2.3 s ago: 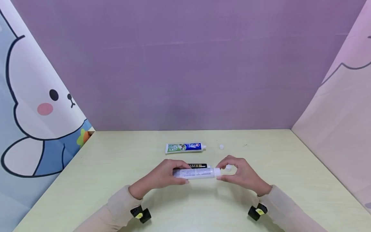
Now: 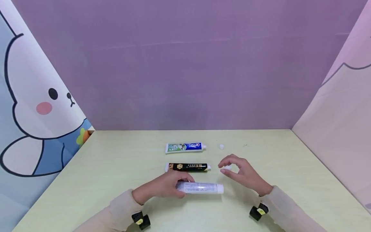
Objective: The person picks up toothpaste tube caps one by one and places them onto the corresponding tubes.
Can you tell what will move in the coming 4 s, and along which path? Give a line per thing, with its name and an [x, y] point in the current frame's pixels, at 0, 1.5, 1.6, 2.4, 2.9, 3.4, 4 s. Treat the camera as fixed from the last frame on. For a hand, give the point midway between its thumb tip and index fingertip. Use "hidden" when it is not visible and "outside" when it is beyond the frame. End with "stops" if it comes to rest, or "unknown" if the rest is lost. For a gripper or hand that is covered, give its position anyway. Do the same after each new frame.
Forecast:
white toothpaste tube: [198, 188] [198, 196] stops
right hand: [219, 171] [221, 168] [222, 167] [224, 163] [227, 162] [227, 164] [227, 166]

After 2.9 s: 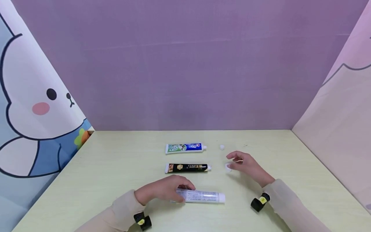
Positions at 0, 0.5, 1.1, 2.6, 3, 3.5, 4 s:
left hand: [189, 197] [188, 196] [188, 191] [185, 166] stops

